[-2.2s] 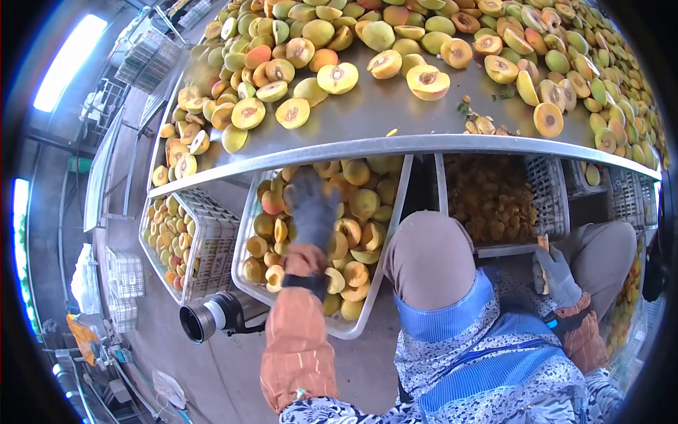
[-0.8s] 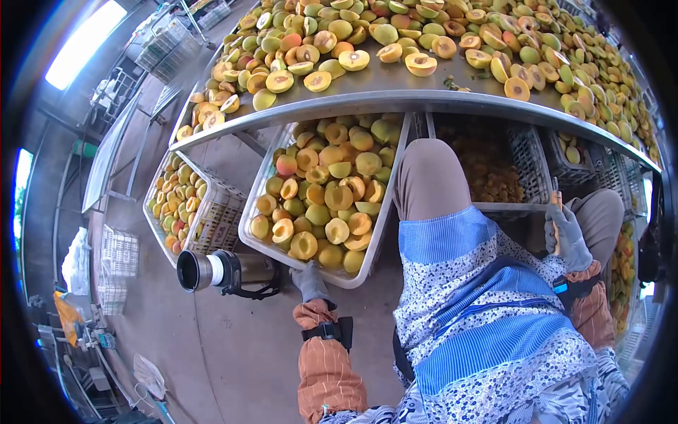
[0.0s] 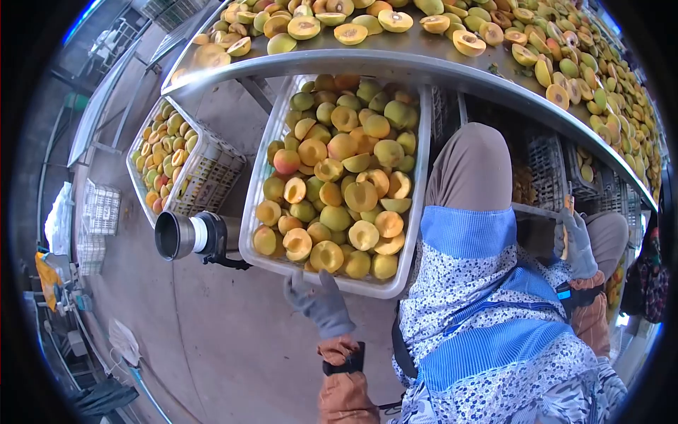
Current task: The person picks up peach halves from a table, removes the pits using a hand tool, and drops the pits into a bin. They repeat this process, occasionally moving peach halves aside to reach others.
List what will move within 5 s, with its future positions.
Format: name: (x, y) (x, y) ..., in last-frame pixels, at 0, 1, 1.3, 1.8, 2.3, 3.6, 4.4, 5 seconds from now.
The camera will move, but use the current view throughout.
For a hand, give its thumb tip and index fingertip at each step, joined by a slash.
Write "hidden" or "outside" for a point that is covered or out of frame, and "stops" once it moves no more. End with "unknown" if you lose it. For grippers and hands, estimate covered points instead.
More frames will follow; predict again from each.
wooden-handled pitting tool: (568, 214) (570, 202) (575, 176) (560, 169) (572, 167) (559, 168) (550, 174) (547, 178)
white crate of pitted peach halves: (337, 182) (361, 157) stops
orange-yellow peach half: (490, 33) (490, 33) (490, 33) (490, 33) (546, 50) (560, 150) (548, 155) (547, 159)
left hand: (322, 271)/(299, 268) (394, 111)/(375, 91) (385, 102)/(376, 100) (485, 8)/(475, 3) (543, 57)/(537, 42) (550, 131)/(549, 138) (531, 139)/(540, 156) (531, 129)/(540, 149)
right hand: (565, 209)/(561, 219) (567, 200)/(565, 208) (571, 182)/(571, 192) (561, 176)/(556, 184) (572, 173)/(566, 179) (561, 176)/(561, 179) (552, 183)/(547, 188) (551, 185)/(545, 188)

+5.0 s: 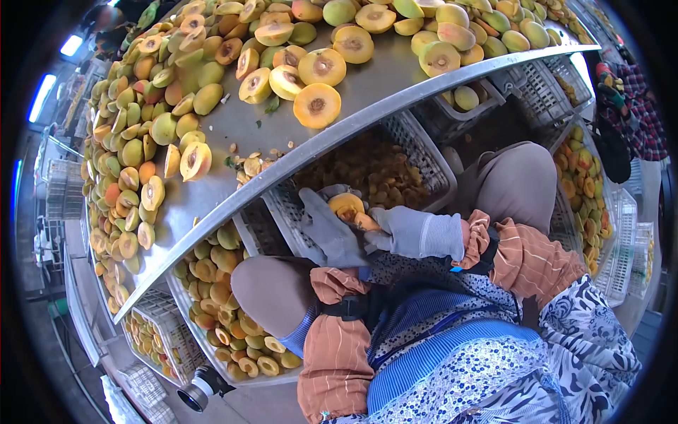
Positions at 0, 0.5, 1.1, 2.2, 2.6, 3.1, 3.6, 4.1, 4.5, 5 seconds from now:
wooden-handled pitting tool: (364, 222) (363, 220) (365, 227) (391, 206) (395, 203) (375, 215) (379, 214) (399, 186) (386, 197) (381, 203)
orange-yellow peach half: (345, 207) (347, 201) (354, 209) (194, 312) hidden hidden hidden hidden hidden hidden
large yellow peach half: (195, 161) (195, 161) (195, 161) (195, 161) (195, 161) (195, 161) (218, 150) (351, 199) (356, 199) (357, 198)
left hand: (302, 195)/(337, 192) (309, 191)/(340, 186) (315, 189)/(351, 194) (178, 305)/(190, 303) (192, 261)/(198, 264) (155, 293)/(162, 292) (224, 145)/(208, 143) (363, 201)/(341, 188) (330, 200)/(346, 183) (332, 196)/(348, 182)
right hand: (366, 238)/(374, 227) (363, 234)/(370, 228) (366, 244)/(377, 255) (390, 216)/(403, 221) (396, 217)/(400, 221) (376, 229)/(389, 235) (384, 229)/(389, 231) (396, 201)/(399, 210) (386, 214)/(397, 206) (384, 221)/(395, 210)

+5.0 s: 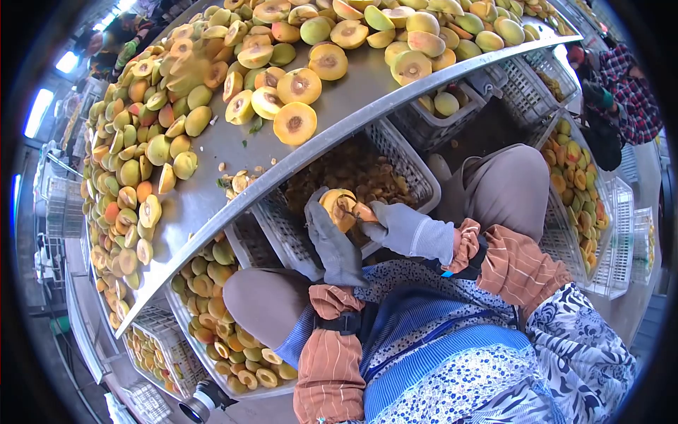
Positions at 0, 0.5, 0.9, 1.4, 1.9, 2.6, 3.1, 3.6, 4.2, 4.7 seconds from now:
wooden-handled pitting tool: (362, 212) (356, 228) (356, 232) (357, 232) (355, 233) (353, 230) (351, 234) (352, 231) (354, 238) (389, 195)
large yellow peach half: (338, 209) (335, 217) (338, 219) (345, 214) (342, 213) (349, 213) (350, 210) (343, 211) (353, 217) (307, 233)
left hand: (313, 208)/(329, 194) (312, 216)/(322, 203) (313, 212)/(328, 205) (321, 196)/(339, 201) (322, 191)/(338, 198) (319, 192)/(348, 194) (313, 194)/(337, 195) (303, 196)/(330, 195) (318, 190)/(348, 198) (282, 262)/(278, 252)
right hand: (365, 229)/(377, 219) (356, 246)/(361, 234) (361, 250)/(358, 234) (360, 256)/(364, 253) (353, 248)/(358, 247) (352, 247)/(370, 257) (352, 244)/(363, 256) (349, 245)/(360, 253) (359, 248)/(379, 257) (394, 207)/(393, 196)

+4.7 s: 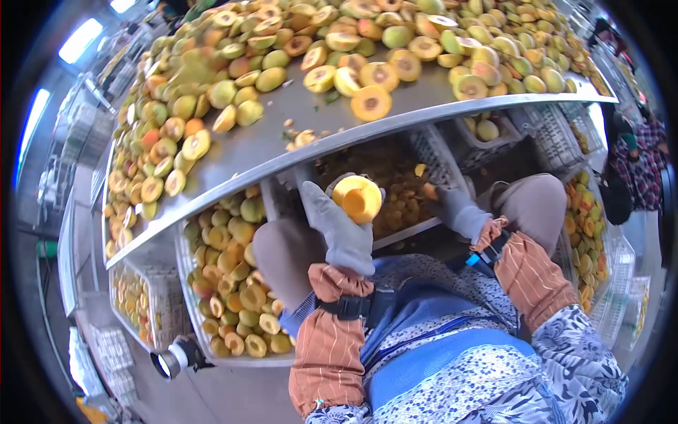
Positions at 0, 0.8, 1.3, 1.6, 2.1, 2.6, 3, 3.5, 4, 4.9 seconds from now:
wooden-handled pitting tool: (429, 192) (406, 212) (411, 203) (413, 200) (421, 203) (420, 198) (427, 169) (405, 180) (398, 192) (392, 204)
yellow peach half: (319, 78) (319, 78) (319, 78) (319, 78) (319, 78) (338, 64) (408, 197) (378, 179) (384, 178) (383, 184)
left hand: (329, 218)/(322, 212) (216, 239)/(213, 239) (225, 222)/(218, 222) (211, 242)/(213, 242) (317, 56)/(302, 51) (339, 67)/(322, 60) (412, 199)/(398, 181) (364, 174)/(364, 167) (370, 171)/(370, 164) (365, 178)/(371, 174)
right hand: (431, 203)/(431, 194) (402, 221)/(413, 220) (410, 217)/(424, 215) (414, 213)/(425, 210) (423, 215)/(432, 210) (423, 212)/(431, 208) (423, 178)/(418, 182) (401, 193)/(404, 199) (398, 208)/(408, 199) (393, 222)/(396, 208)

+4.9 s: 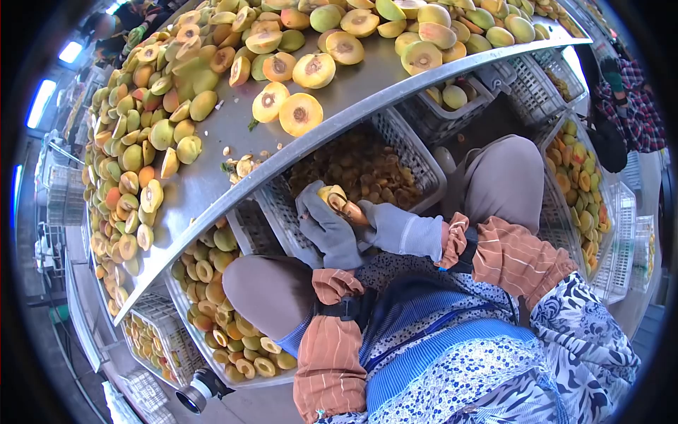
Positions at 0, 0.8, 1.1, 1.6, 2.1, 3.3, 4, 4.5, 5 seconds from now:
yellow peach half: (334, 199) (338, 203) (337, 201) (337, 204) (328, 186) (337, 184) (349, 181) (355, 179) (353, 186)
left hand: (312, 198)/(320, 189) (311, 191)/(328, 188) (305, 191)/(322, 183) (304, 192)/(325, 191) (304, 160)/(320, 172) (304, 162)/(331, 166) (331, 150)/(354, 168) (331, 152)/(356, 165) (327, 155)/(361, 171)
right hand: (357, 232)/(359, 215) (358, 236)/(363, 221) (362, 229)/(366, 214) (358, 239)/(360, 226) (348, 226)/(351, 210) (348, 224)/(361, 229) (355, 222)/(375, 228) (361, 224)/(381, 232) (365, 223)/(384, 229)

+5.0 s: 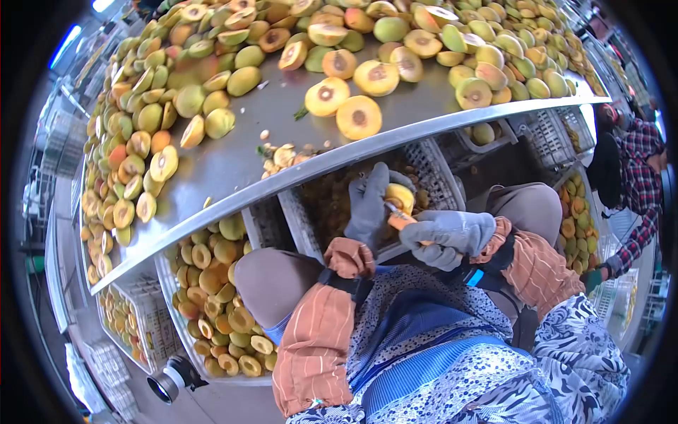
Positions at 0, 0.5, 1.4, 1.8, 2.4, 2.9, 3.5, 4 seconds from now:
wooden-handled pitting tool: (402, 220) (415, 200) (404, 228) (403, 240) (404, 235) (403, 231) (405, 236) (404, 237)
yellow peach half: (398, 199) (385, 197) (214, 313) hidden hidden hidden hidden hidden
left hand: (379, 164)/(405, 186) (359, 167)/(377, 185) (213, 311)/(201, 304) (228, 208)/(219, 200) (235, 201)/(232, 195) (235, 309)/(230, 302) (242, 303)/(234, 294) (227, 300)/(226, 301)
right hand: (408, 237)/(425, 245) (417, 218)/(420, 213) (400, 242)/(406, 233) (396, 252)/(400, 241) (397, 249)/(400, 244) (399, 241)/(401, 244) (399, 247)/(399, 247) (399, 248)/(400, 250)

